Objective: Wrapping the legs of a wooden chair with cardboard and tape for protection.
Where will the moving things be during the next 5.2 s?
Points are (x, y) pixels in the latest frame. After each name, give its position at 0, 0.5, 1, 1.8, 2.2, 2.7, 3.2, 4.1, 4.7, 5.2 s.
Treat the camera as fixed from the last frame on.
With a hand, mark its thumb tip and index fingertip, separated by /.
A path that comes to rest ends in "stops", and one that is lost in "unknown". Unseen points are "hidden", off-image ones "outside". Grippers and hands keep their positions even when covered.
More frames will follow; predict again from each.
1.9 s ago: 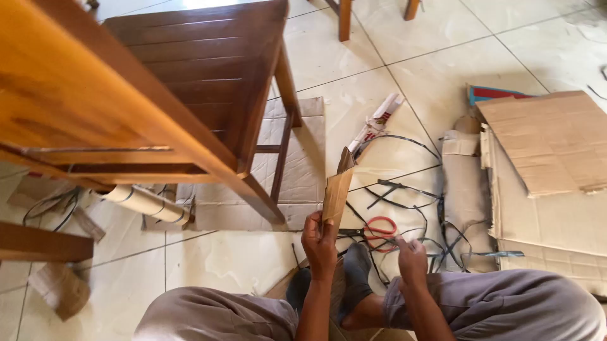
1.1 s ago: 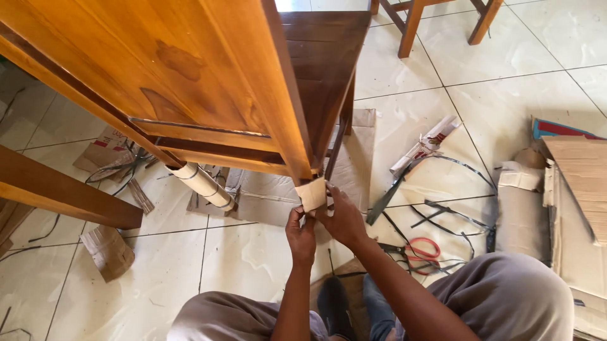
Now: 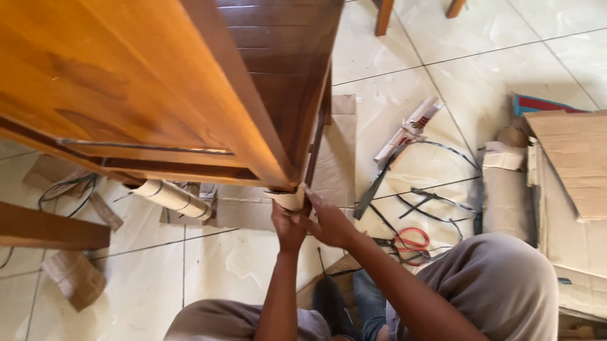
folded cardboard piece with blue print: (289, 200) (296, 202) (323, 215) (371, 278) (371, 278) (371, 278) (371, 278) (302, 226) (286, 205) (285, 209)
black plastic tie strip: hidden (371, 256) (444, 244) (408, 248) (428, 237) (414, 263) (397, 253) (330, 251) (310, 204) (310, 210)
left hand: (309, 207)/(296, 186) (306, 217)/(285, 196) (321, 215)/(278, 225) (371, 241)/(356, 242) (412, 253)/(408, 244) (417, 253)/(421, 250) (401, 261)/(404, 261) (336, 259)/(323, 239) (308, 214)/(258, 193) (302, 212)/(293, 199)
right hand: (300, 219)/(304, 182) (392, 249)/(393, 240) (459, 243)/(461, 249) (442, 268)/(450, 271) (449, 250)/(446, 255) (411, 276)/(420, 268) (411, 248)/(404, 244) (297, 236)/(311, 209) (289, 214)/(305, 188) (292, 221)/(300, 205)

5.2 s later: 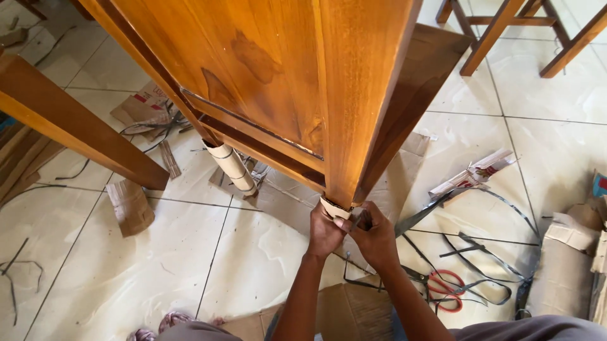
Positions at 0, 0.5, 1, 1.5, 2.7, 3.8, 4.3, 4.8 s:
black plastic tie strip: (360, 219) (359, 223) (381, 189) (361, 214) (355, 213) (337, 218) (337, 220) (346, 227)
left hand: (348, 218)/(343, 203) (347, 218)/(349, 202) (356, 221)/(346, 203) (363, 221)/(349, 201) (321, 194)/(329, 183) (325, 216)/(329, 219) (328, 221)/(331, 225) (327, 224)/(331, 230)
right hand: (340, 223)/(352, 211) (339, 221)/(347, 211) (400, 201)/(393, 203) (348, 225)/(342, 207) (331, 214)/(338, 203) (341, 219)/(344, 200) (344, 225)/(347, 201) (356, 242)/(352, 229)

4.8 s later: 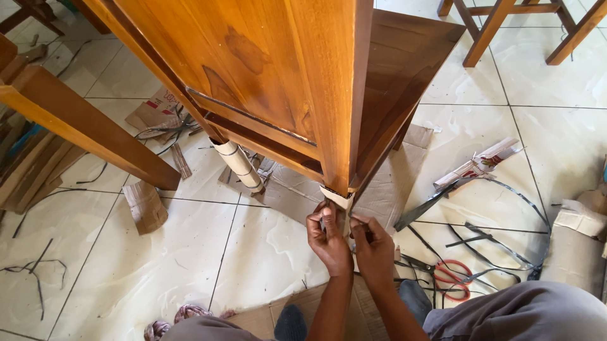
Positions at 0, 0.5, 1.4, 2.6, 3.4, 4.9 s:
left hand: (326, 213)/(330, 219) (333, 224)/(334, 222) (348, 223)/(348, 230) (334, 216)/(334, 223) (330, 207)/(333, 210) (342, 225)/(346, 228)
right hand: (355, 229)/(351, 218) (356, 224)/(354, 206) (347, 216)/(343, 214) (346, 220)/(343, 221) (357, 237)/(354, 237) (353, 240)/(358, 246)

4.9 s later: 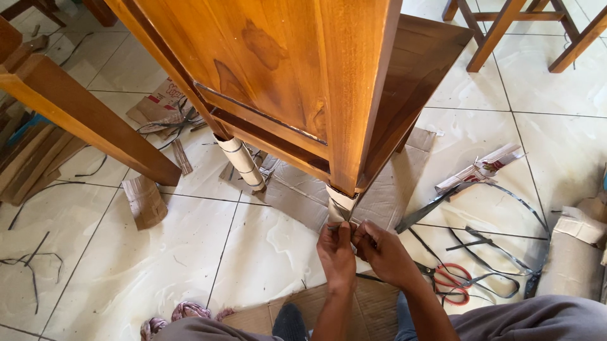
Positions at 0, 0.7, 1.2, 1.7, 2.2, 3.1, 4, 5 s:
left hand: (346, 226)/(350, 228) (347, 226)/(350, 227) (339, 227)/(340, 227) (345, 230)/(346, 227) (303, 226)/(309, 222) (333, 227)/(335, 216) (339, 228)/(338, 220) (335, 218)/(338, 228)
right hand: (357, 241)/(362, 247) (345, 219)/(346, 214) (350, 227)/(351, 224) (350, 230)/(347, 217) (353, 225)/(353, 217) (350, 222)/(355, 219) (352, 225)/(346, 216) (370, 210)/(369, 206)

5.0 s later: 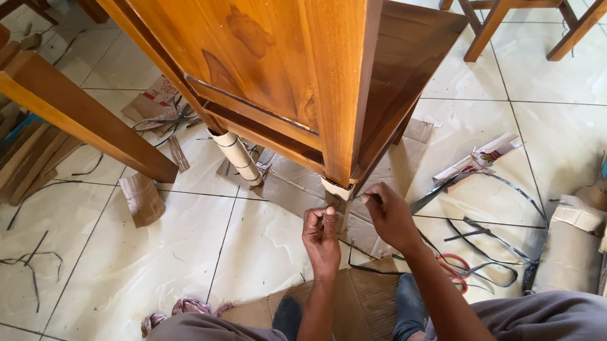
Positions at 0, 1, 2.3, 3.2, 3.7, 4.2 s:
black plastic tie strip: (347, 207) (344, 197) (359, 193) (348, 201) (351, 202) (354, 204)
left hand: (332, 209)/(336, 219) (324, 201)/(331, 190) (325, 197)/(336, 193) (346, 207)/(336, 198) (349, 206)/(349, 200) (350, 207)/(353, 200)
right hand: (367, 201)/(366, 197) (363, 174)/(362, 185) (376, 190)/(374, 186) (355, 207)/(357, 203) (357, 214)/(356, 203) (360, 217)/(356, 208)

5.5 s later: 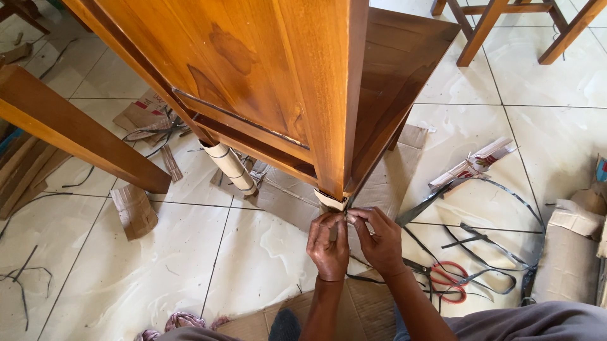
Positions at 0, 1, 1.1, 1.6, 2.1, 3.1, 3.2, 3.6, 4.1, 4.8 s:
left hand: (344, 221)/(341, 215) (340, 214)/(343, 217) (341, 216)/(338, 216) (341, 223)/(340, 218) (335, 217)/(334, 217) (340, 214)/(341, 218) (340, 215)/(341, 218) (345, 217)/(339, 218) (354, 215)/(327, 195) (342, 251)/(331, 245)
right hand: (352, 220)/(351, 213) (350, 219)/(342, 212) (350, 218)/(344, 215) (350, 225)/(346, 217) (358, 215)/(356, 213) (357, 208)/(360, 209) (360, 208)/(360, 210) (372, 206)/(369, 207) (359, 217)/(358, 206) (366, 287)/(361, 285)

